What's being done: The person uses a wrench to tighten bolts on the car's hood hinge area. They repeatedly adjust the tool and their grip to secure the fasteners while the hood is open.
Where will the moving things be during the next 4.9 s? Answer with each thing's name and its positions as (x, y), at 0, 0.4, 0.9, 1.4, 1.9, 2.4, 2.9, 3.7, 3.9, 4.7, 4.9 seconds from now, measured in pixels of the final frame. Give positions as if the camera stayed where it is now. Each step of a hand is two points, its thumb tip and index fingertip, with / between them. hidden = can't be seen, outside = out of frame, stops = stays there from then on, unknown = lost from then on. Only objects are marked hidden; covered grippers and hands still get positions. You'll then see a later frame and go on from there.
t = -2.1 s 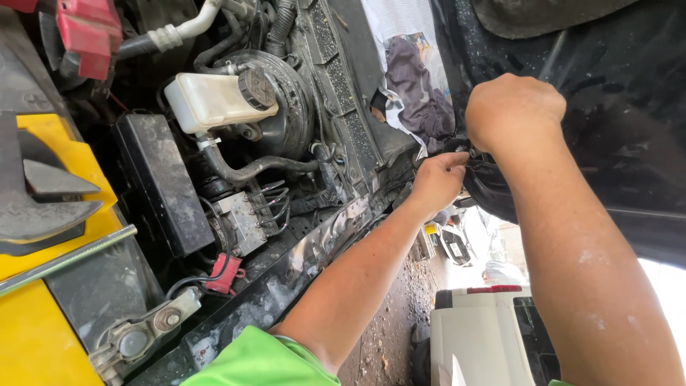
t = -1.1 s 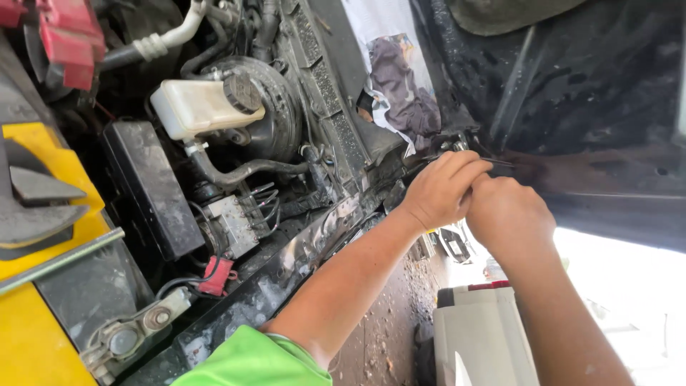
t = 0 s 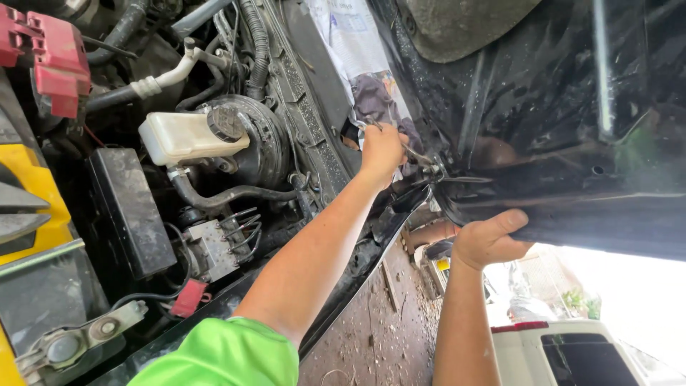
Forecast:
silver metal wrench: (399, 145) (409, 130) (418, 136) (444, 167) (404, 132) (414, 137) (412, 135) (409, 132) (411, 141) (419, 148) (414, 141)
left hand: (389, 124)/(393, 132) (403, 116)/(409, 119) (415, 118)/(415, 122) (445, 171)/(447, 159) (393, 113)/(397, 111) (408, 118)/(412, 123) (416, 116)/(415, 116) (401, 114)/(409, 117) (412, 131)/(415, 138) (419, 149)/(421, 158) (413, 139)/(416, 151)
right hand: (519, 213)/(539, 201) (518, 217)/(535, 204) (519, 219)/(537, 206) (512, 219)/(524, 204) (518, 221)/(537, 208) (518, 221)/(535, 205) (517, 219)/(533, 206) (516, 217)/(535, 205) (518, 217)/(538, 201) (520, 220)/(539, 207) (516, 220)/(538, 211)

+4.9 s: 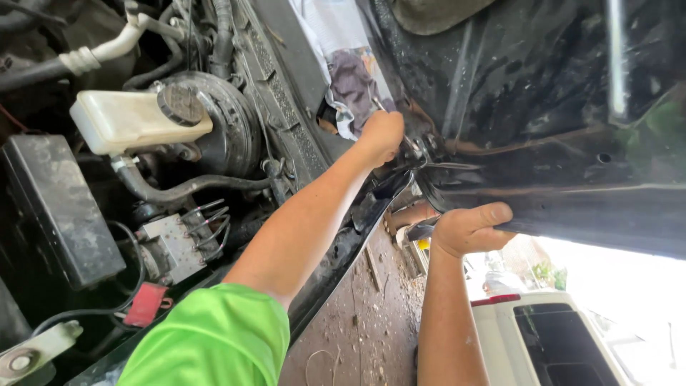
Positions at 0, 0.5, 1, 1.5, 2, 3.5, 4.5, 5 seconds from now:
silver metal wrench: (396, 125) (396, 108) (432, 153) (441, 186) (394, 106) (440, 188) (404, 122) (422, 116)
left hand: (395, 124)/(398, 137) (407, 105)/(404, 105) (434, 155)/(429, 146) (444, 204)/(450, 186) (402, 99)/(401, 105) (445, 209)/(452, 190) (406, 106)/(414, 116) (433, 114)/(428, 120)
right hand: (503, 212)/(524, 201) (504, 199)/(537, 213) (500, 211)/(518, 197) (506, 212)/(517, 196) (507, 218)/(530, 205) (512, 214)/(524, 197) (519, 216)/(542, 205) (518, 216)/(540, 204)

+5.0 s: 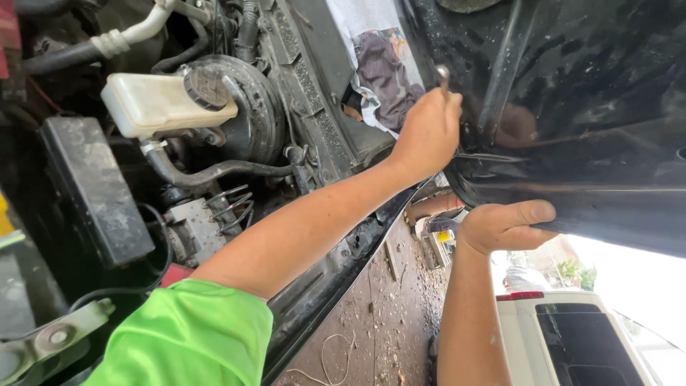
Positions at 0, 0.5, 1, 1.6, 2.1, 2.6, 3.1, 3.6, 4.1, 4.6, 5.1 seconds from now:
silver metal wrench: (445, 102) (440, 102) (426, 103) (427, 99) (431, 94) (416, 110) (418, 109) (430, 96) (417, 120) (422, 119) (434, 135)
left hand: (457, 99)/(451, 105) (453, 97)/(446, 111) (435, 88)/(435, 107) (435, 91)/(435, 109) (445, 94)/(441, 106) (417, 95)/(430, 114) (414, 90)/(422, 105) (439, 85)/(437, 102) (419, 95)/(430, 115) (436, 127)/(434, 133) (444, 135)/(443, 152)
right hand: (547, 211)/(574, 199) (545, 209)/(569, 194) (546, 211)/(573, 198) (545, 210)/(590, 206) (539, 201)/(559, 182) (540, 201)/(572, 185) (539, 201)/(564, 184) (544, 204)/(570, 188) (543, 203)/(572, 189) (547, 204)/(575, 192) (547, 206)/(565, 190)

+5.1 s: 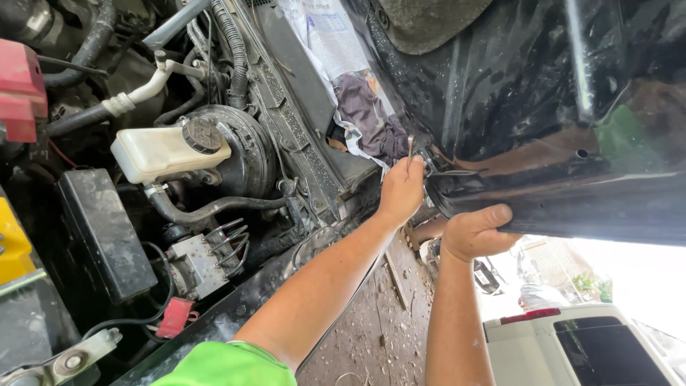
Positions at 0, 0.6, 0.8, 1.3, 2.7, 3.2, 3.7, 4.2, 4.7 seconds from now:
silver metal wrench: (409, 158) (407, 159) (407, 157) (409, 157) (410, 157) (410, 158) (414, 157) (389, 159) (428, 207)
left hand: (418, 157)/(420, 171) (425, 161)/(424, 163) (420, 157)/(423, 168) (427, 159)/(424, 160) (424, 155)/(423, 164) (423, 157)/(423, 163) (425, 157)/(426, 169) (401, 160)/(402, 177) (449, 224)/(452, 240)
right hand: (507, 208)/(526, 193) (511, 208)/(528, 193) (511, 209)/(528, 194) (512, 209)/(525, 194) (512, 208)/(523, 193) (512, 207)/(522, 194) (512, 209)/(525, 194) (511, 213)/(516, 197) (459, 277)/(484, 265)

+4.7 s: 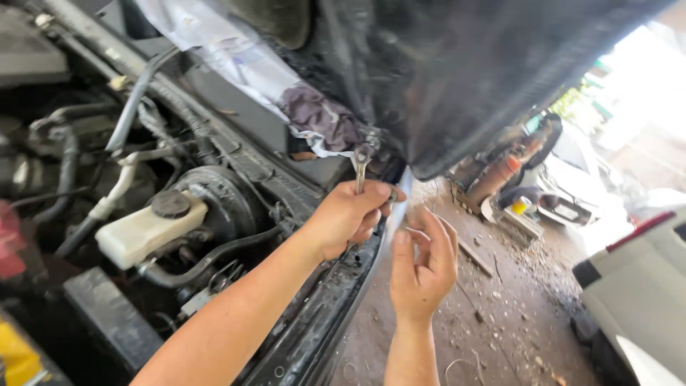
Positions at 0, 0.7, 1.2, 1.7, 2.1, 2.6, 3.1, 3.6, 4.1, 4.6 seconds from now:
silver metal wrench: (360, 180) (422, 251) (425, 252) (415, 242) (383, 215) (300, 141) (297, 149) (299, 152) stops
small metal nut: (393, 195) (457, 292) (457, 302) (449, 288) (393, 239) (368, 147) stops
left hand: (384, 187)/(397, 199) (449, 293)/(466, 290) (452, 306)/(468, 302) (439, 293)/(442, 292) (385, 240)/(383, 240) (324, 157)/(321, 170) (320, 161)/(317, 173) (322, 164)/(320, 174) stops
right hand: (402, 232)/(420, 212) (452, 293)/(468, 293) (452, 306)/(470, 304) (447, 294)/(468, 284) (394, 247)/(405, 237) (368, 153)/(369, 149) (369, 148)/(366, 147) stops

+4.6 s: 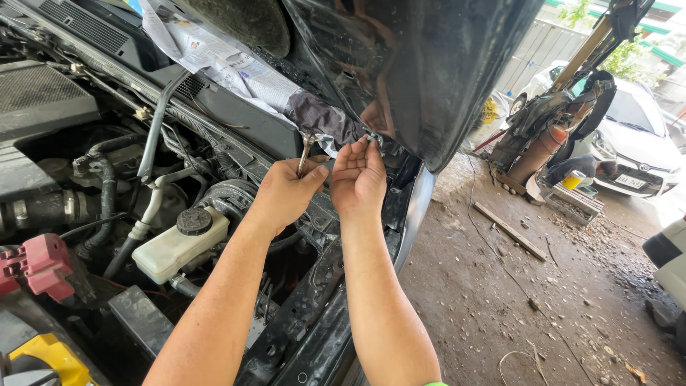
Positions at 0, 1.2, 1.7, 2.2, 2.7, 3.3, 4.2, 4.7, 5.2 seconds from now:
silver metal wrench: (303, 161) (303, 162) (303, 162) (302, 164) (302, 164) (303, 164) (304, 164) (306, 167) (311, 173)
left hand: (326, 169)/(328, 176) (325, 169)/(326, 178) (324, 170)/(322, 183) (324, 171)/(324, 183) (322, 172)/(321, 184) (323, 172)/(321, 187) (323, 173)/(323, 186) (325, 175)/(323, 187) (328, 180)/(326, 192)

